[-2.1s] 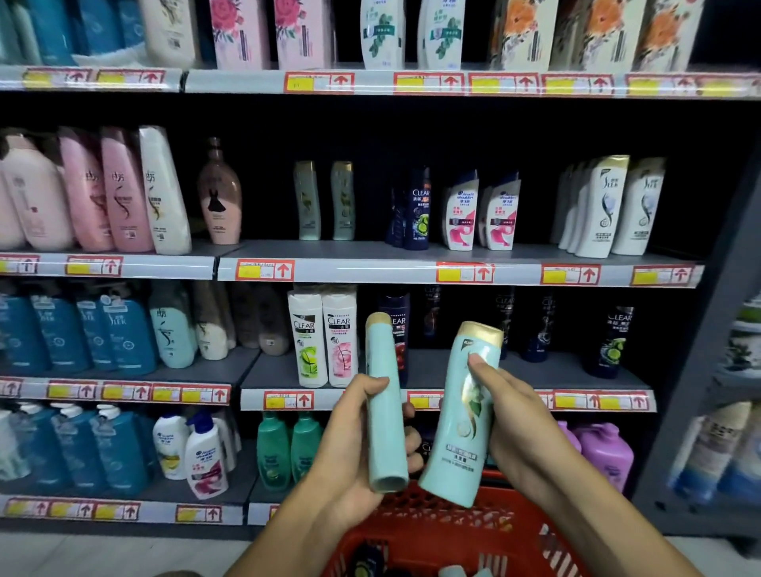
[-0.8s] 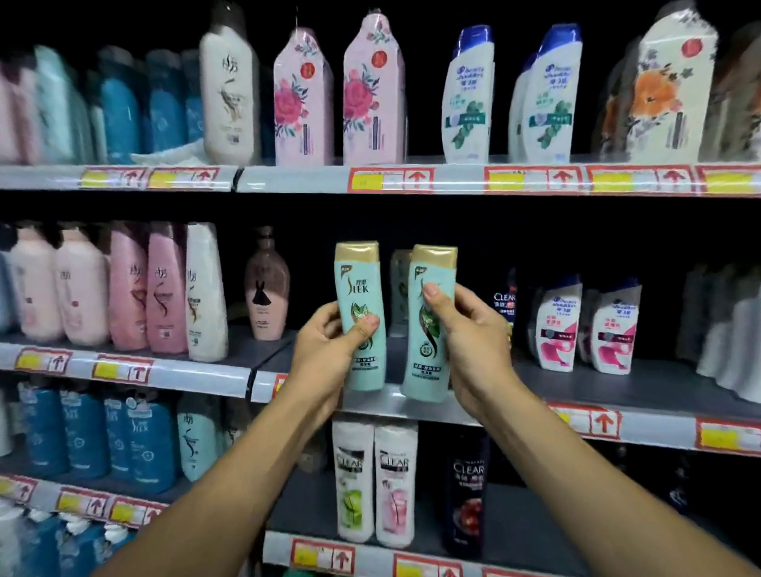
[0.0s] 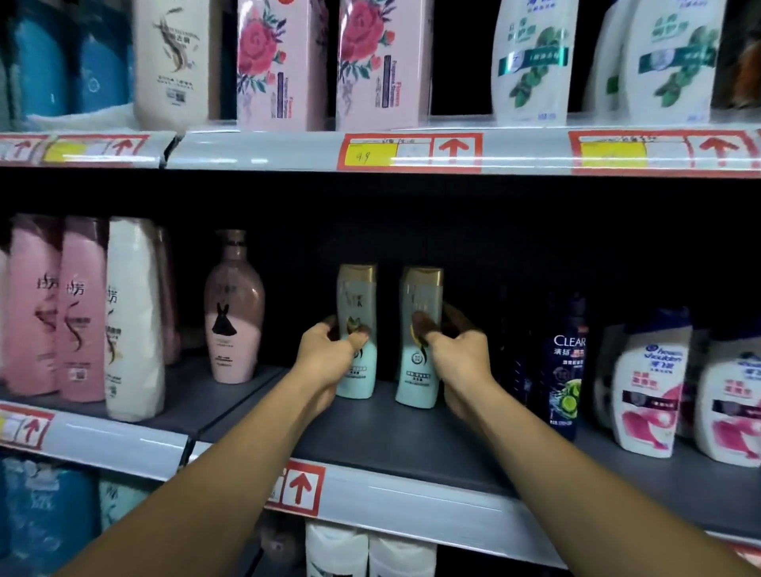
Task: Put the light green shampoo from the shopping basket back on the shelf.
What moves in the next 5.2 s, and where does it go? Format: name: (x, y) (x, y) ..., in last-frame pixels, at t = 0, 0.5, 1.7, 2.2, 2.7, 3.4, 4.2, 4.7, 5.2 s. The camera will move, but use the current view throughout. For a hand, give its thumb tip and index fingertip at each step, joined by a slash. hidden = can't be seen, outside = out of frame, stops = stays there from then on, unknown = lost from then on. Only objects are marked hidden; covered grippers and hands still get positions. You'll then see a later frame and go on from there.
left hand: (365, 334)/(356, 320) (366, 331)/(337, 316) outside outside outside outside unknown
right hand: (414, 314)/(427, 302) (418, 319)/(427, 306) outside unknown

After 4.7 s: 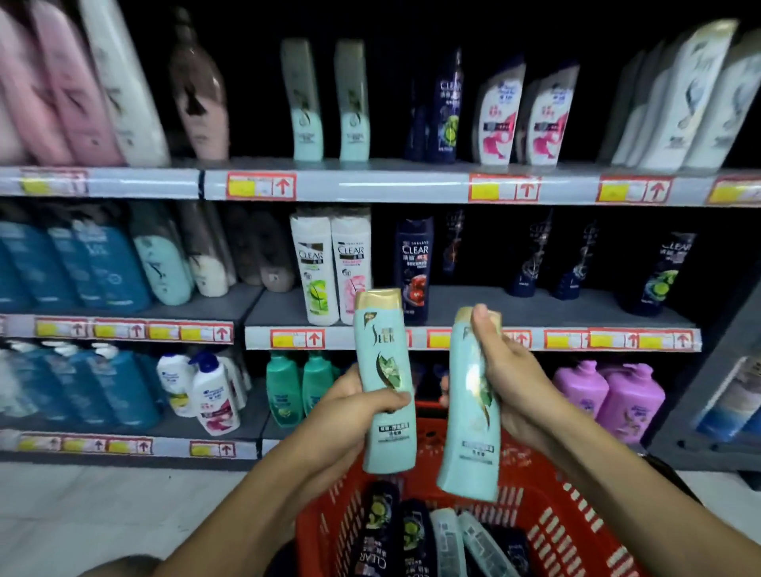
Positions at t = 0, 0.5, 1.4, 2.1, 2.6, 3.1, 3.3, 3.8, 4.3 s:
light green shampoo bottle with gold cap: (385, 381) (336, 210) (280, 74) (284, 76) (283, 66) stops
light green shampoo bottle with gold cap: (473, 404) (408, 265) (352, 75) (343, 73) stops
light green shampoo bottle with gold cap: (487, 547) (487, 547) (487, 547) (487, 547) (487, 547) (487, 547) (487, 547) (487, 547) (496, 512)
left hand: (403, 403)/(402, 373) (359, 235)/(341, 208) (291, 102)/(273, 81) (290, 106)/(277, 85) (289, 100)/(250, 66) (350, 160)/(328, 126) (412, 291)/(397, 263) (445, 527)/(447, 496) (439, 567)/(457, 552)
right hand: (467, 308)/(454, 353) (396, 208)/(398, 198) (346, 50)/(352, 53) (332, 42)/(341, 62) (353, 30)/(382, 58) (414, 139)/(423, 138) (452, 284)/(457, 279) (485, 542)/(500, 542) (492, 503)/(517, 526)

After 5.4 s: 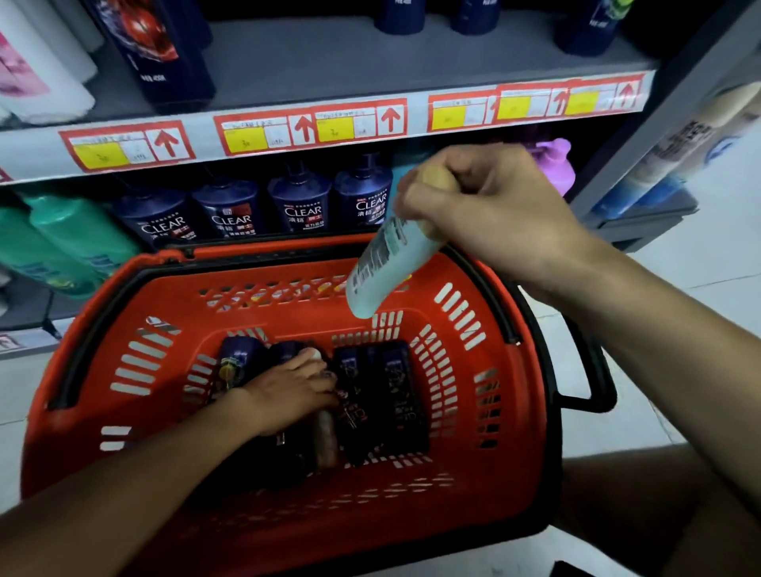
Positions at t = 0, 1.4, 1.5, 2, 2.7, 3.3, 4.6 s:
light green shampoo bottle with gold cap: (320, 410) (161, 288) (173, 293) (181, 297) (129, 259) hidden hidden
light green shampoo bottle with gold cap: (398, 247) (241, 388) (230, 394) (129, 358) (126, 318) hidden hidden
left hand: (303, 404)/(329, 400) (200, 277)/(263, 254) (220, 285)/(265, 258) (221, 314)/(255, 276) (124, 284)/(145, 204) unknown
right hand: (400, 203)/(428, 222) (308, 144)/(333, 170) (306, 169)/(318, 180) (251, 230)/(278, 194) (219, 177)/(231, 123) unknown

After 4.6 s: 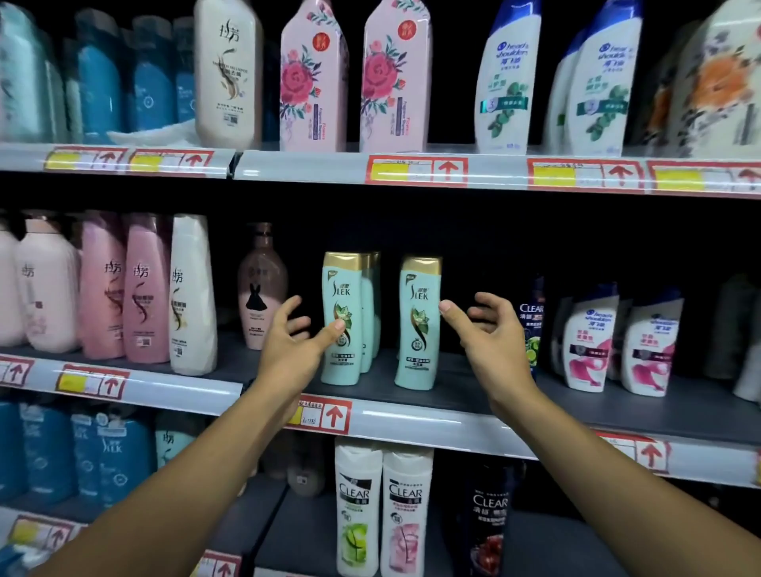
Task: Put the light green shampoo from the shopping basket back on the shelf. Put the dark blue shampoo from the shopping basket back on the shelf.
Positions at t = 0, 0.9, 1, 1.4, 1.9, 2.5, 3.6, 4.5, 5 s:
left hand: (343, 322)/(303, 296) outside outside outside outside outside outside outside outside
right hand: (445, 301)/(472, 292) outside outside outside outside outside outside outside outside

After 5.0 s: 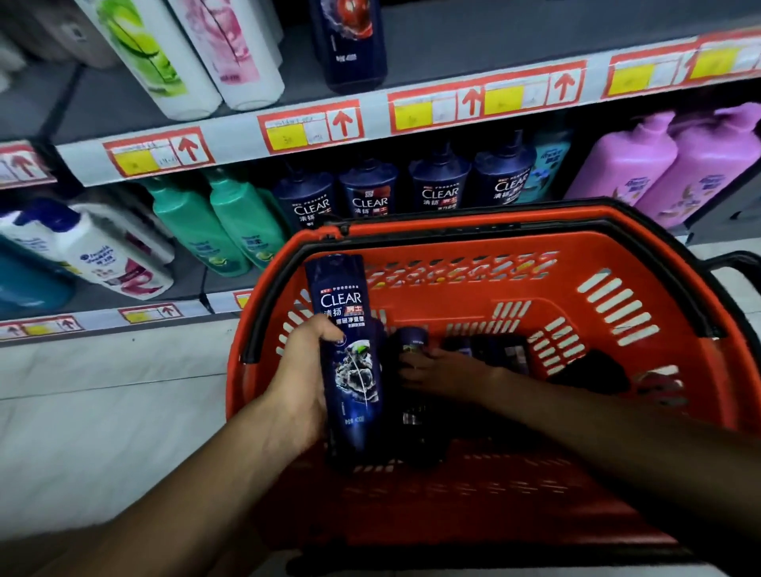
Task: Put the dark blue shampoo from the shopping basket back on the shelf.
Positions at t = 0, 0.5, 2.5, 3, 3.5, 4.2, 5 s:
dark blue Clear bottle with silver graphic: (348, 355) (356, 341) (483, 230) (519, 152) outside outside outside
dark blue Clear bottle with lime graphic: (413, 393) (430, 376) outside outside outside outside outside
left hand: (341, 341)/(376, 337) (361, 326)/(387, 327) (530, 175)/(550, 156) (613, 136)/(587, 83) outside outside outside
right hand: (442, 386)/(439, 391) (430, 395)/(430, 352) (631, 176)/(627, 120) (659, 215)/(645, 174) (745, 61)/(736, 6) outside outside

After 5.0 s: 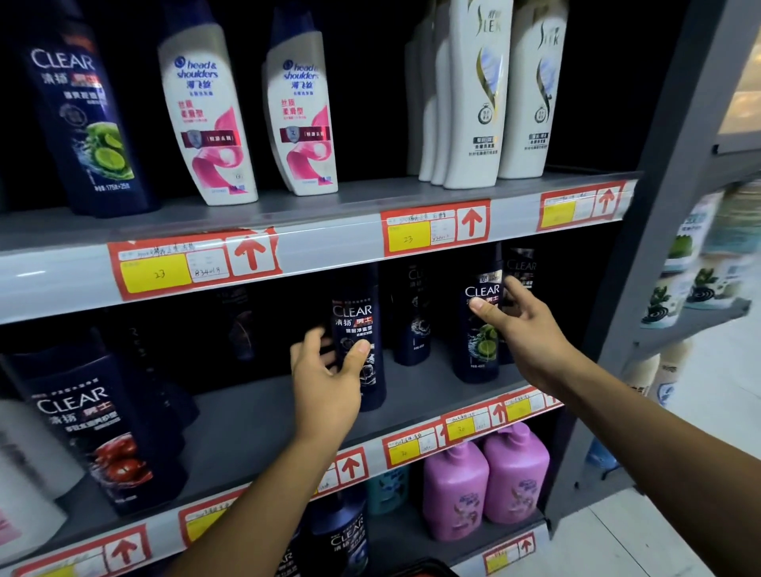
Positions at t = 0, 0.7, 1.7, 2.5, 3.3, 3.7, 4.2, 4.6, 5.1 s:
dark blue Clear bottle with lime graphic: (479, 315) (456, 319) stops
dark blue Clear bottle with lime graphic: (518, 274) hidden (517, 323) (516, 310) (505, 359) stops
left hand: (363, 338)/(334, 322) (363, 341)/(334, 323) (359, 360)/(321, 334) (321, 382)/(304, 350) outside outside outside outside outside
right hand: (475, 307)/(479, 287) (454, 307)/(468, 279) (499, 327)/(503, 332) (502, 350)/(502, 331) outside outside outside outside outside

